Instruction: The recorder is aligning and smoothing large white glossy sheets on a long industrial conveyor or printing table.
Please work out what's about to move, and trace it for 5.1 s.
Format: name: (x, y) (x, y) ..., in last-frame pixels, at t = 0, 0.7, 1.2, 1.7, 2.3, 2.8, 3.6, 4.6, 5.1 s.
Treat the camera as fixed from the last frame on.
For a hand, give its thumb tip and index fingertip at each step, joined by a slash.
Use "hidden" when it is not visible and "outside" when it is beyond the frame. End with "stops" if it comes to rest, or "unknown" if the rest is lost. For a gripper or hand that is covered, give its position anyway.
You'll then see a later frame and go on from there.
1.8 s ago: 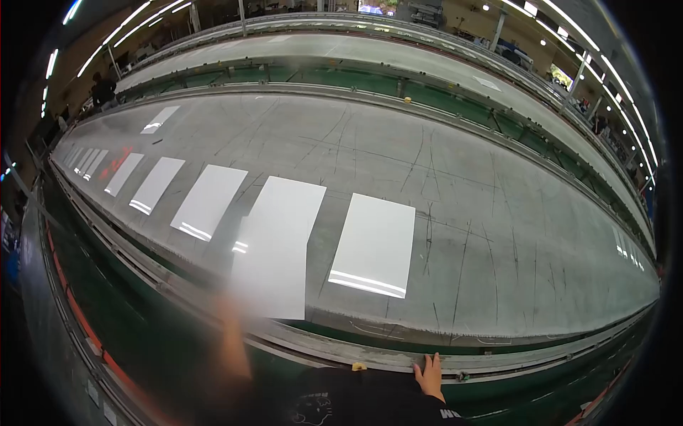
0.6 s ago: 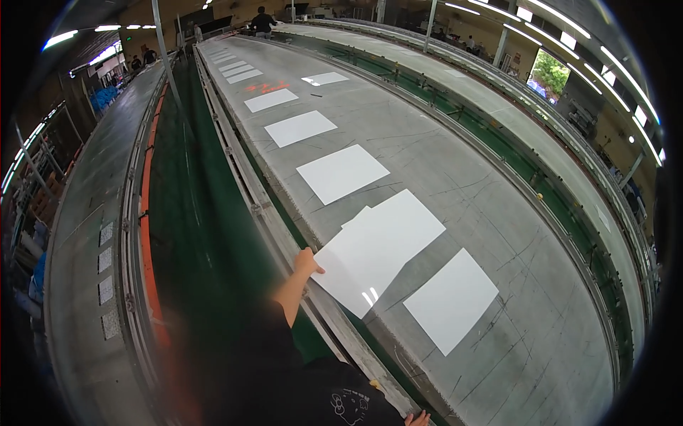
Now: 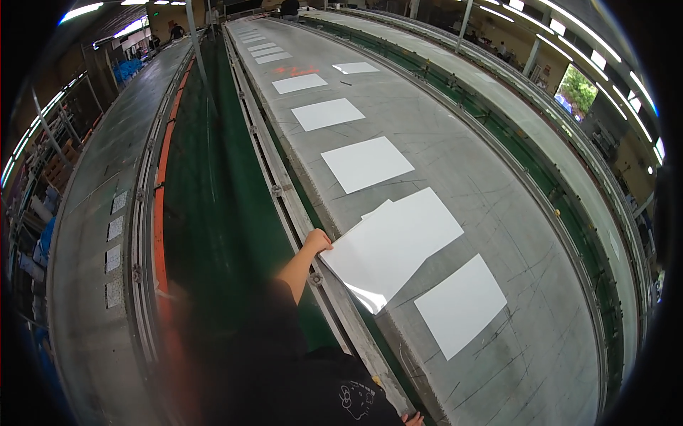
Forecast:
white glossy sheet: (371, 257) (388, 247) (493, 400) outside outside (510, 376) (491, 374) stops
left hand: (334, 250)/(330, 244) (337, 235)/(341, 232) (410, 384)/(416, 382) outside outside (492, 389)/(500, 358) (477, 379)/(482, 352) unknown
right hand: (400, 412)/(419, 409) (400, 416)/(417, 414) outside outside outside (499, 406)/(520, 399) (485, 402)/(506, 393) (489, 402)/(511, 393) (488, 401)/(516, 394)

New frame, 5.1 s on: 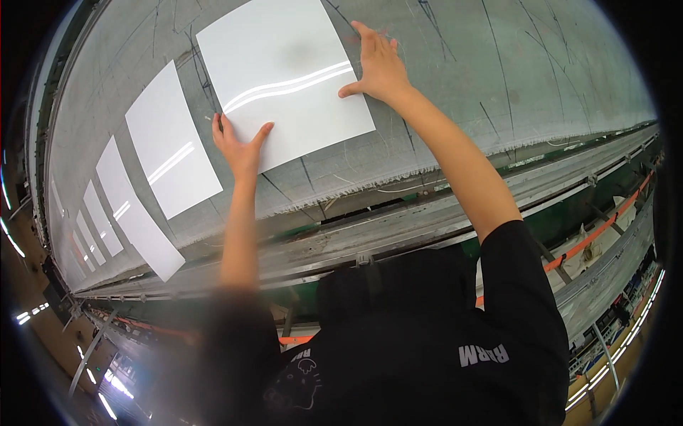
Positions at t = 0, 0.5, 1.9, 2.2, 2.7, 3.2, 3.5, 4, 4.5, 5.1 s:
left hand: (271, 124)/(223, 115) (274, 126)/(225, 116) (268, 124)/(249, 46) (268, 125)/(258, 44) (274, 125)/(261, 44) (275, 103)/(253, 35) (289, 203)/(272, 201) (268, 297)/(268, 295) (170, 265)/(185, 251) (159, 259)/(162, 252)
right hand: (344, 89)/(358, 25) (344, 89)/(356, 27) (340, 69)/(314, 21) (314, 73)/(285, 40) (283, 42)/(287, 5) (303, 106)/(307, 64) (413, 186)/(410, 158) (412, 230)/(403, 213) (347, 270)/(342, 254) (351, 297)/(351, 285)

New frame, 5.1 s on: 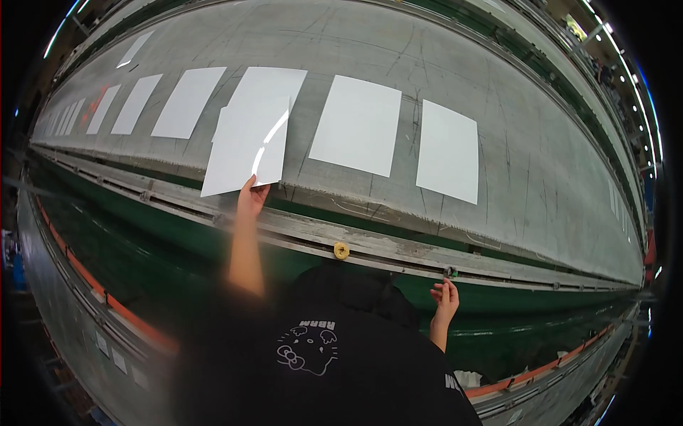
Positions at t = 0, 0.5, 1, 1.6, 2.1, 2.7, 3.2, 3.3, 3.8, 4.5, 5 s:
stack of white glossy sheets: (249, 147) (303, 126) (426, 161) (471, 187) (536, 196) (533, 169) (536, 203) (533, 213) (520, 228) (509, 225) (519, 227)
left hand: (254, 175)/(258, 173) (304, 188)/(309, 182) (428, 215)/(429, 210) (477, 234)/(475, 224) (547, 248)/(542, 229) (535, 221)/(529, 208) (535, 241)/(534, 237) (532, 252)/(530, 248) (517, 264)/(511, 263) (493, 251)/(481, 242) (490, 252)/(478, 243)
right hand: (448, 283)/(445, 279) (445, 292)/(445, 286) (477, 288)/(480, 281) (510, 294)/(523, 282) (498, 294)/(520, 282) (499, 298)/(519, 283) (514, 303)/(521, 283) (527, 300)/(528, 284) (554, 290)/(550, 283) (545, 266)/(535, 266) (530, 257)/(518, 261)

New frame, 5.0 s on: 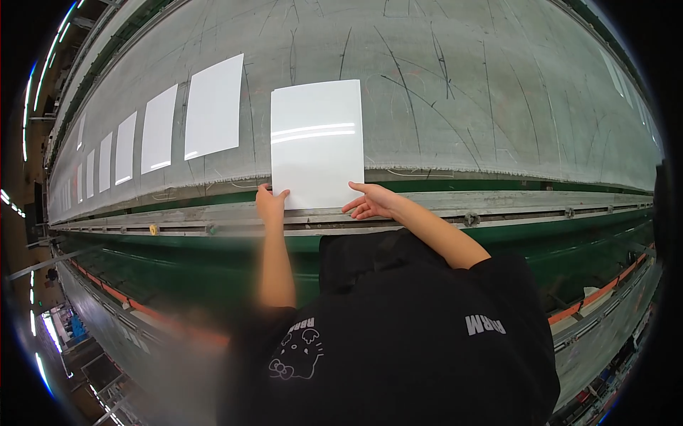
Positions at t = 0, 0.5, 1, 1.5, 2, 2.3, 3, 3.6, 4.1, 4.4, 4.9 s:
white glossy sheet: hidden hidden hidden (323, 144) (324, 142) (325, 139) (400, 94) (442, 79) (439, 79) (440, 78) (445, 79)
left hand: (288, 191)/(265, 186) (286, 190)/(270, 189) (280, 185)/(274, 191) (283, 184)/(274, 190) (293, 186)/(271, 187) (279, 182)/(273, 188) (362, 134)/(345, 121) (432, 108)/(400, 84) (427, 112)/(397, 84) (426, 113)/(399, 86) unknown
right hand: (351, 183)/(351, 192) (361, 178)/(358, 185) (361, 178)/(355, 186) (361, 180)/(359, 184) (374, 180)/(384, 175) (372, 175)/(369, 171) (465, 149)/(465, 136) (476, 108)/(488, 108) (472, 114)/(484, 113) (475, 116)/(487, 111) (491, 126)/(497, 117)

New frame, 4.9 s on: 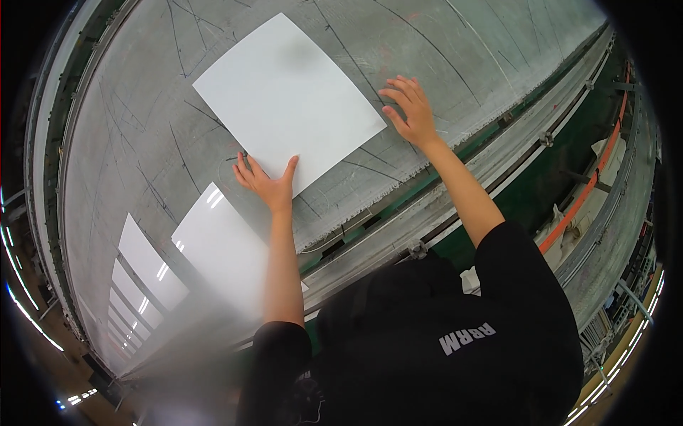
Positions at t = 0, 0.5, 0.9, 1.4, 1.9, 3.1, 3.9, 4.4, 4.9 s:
right hand: (384, 112)/(386, 94) (384, 113)/(378, 110) (383, 110)/(374, 107) (384, 107)/(372, 104) stops

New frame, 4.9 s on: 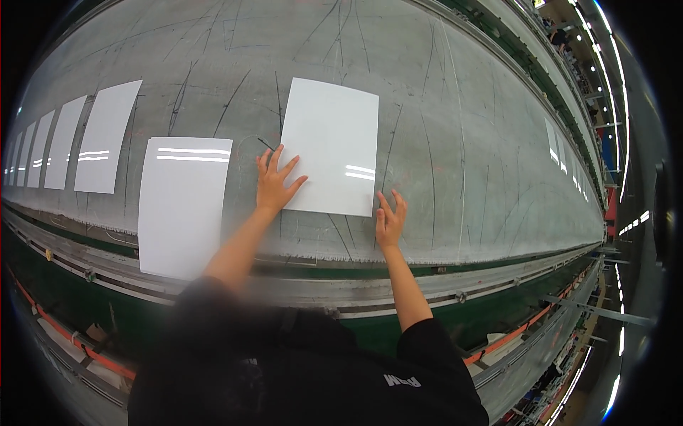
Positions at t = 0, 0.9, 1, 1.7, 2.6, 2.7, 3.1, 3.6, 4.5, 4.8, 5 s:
stack of white glossy sheets: (185, 207) (185, 207) (185, 207) (185, 207) (180, 212) (178, 213) (170, 216) (176, 212) stops
left hand: (304, 179)/(298, 160) (304, 177)/(289, 155) (304, 176)/(289, 154) (275, 150)/(275, 142) (160, 237)/(141, 233) (162, 237)/(145, 234) (162, 240)/(148, 237) (162, 241)/(151, 239) (159, 248)/(154, 242) (157, 248)/(152, 244) (155, 245)/(148, 243)
right hand: (375, 208)/(377, 196) (329, 106)/(343, 85) (320, 101)/(336, 79) (429, 309)/(439, 302) (215, 236)/(235, 240) (207, 242)/(231, 240) (200, 254)/(206, 253) (209, 248)/(221, 245) (218, 254)/(232, 245) (227, 250)/(240, 243) (226, 252)/(237, 244)

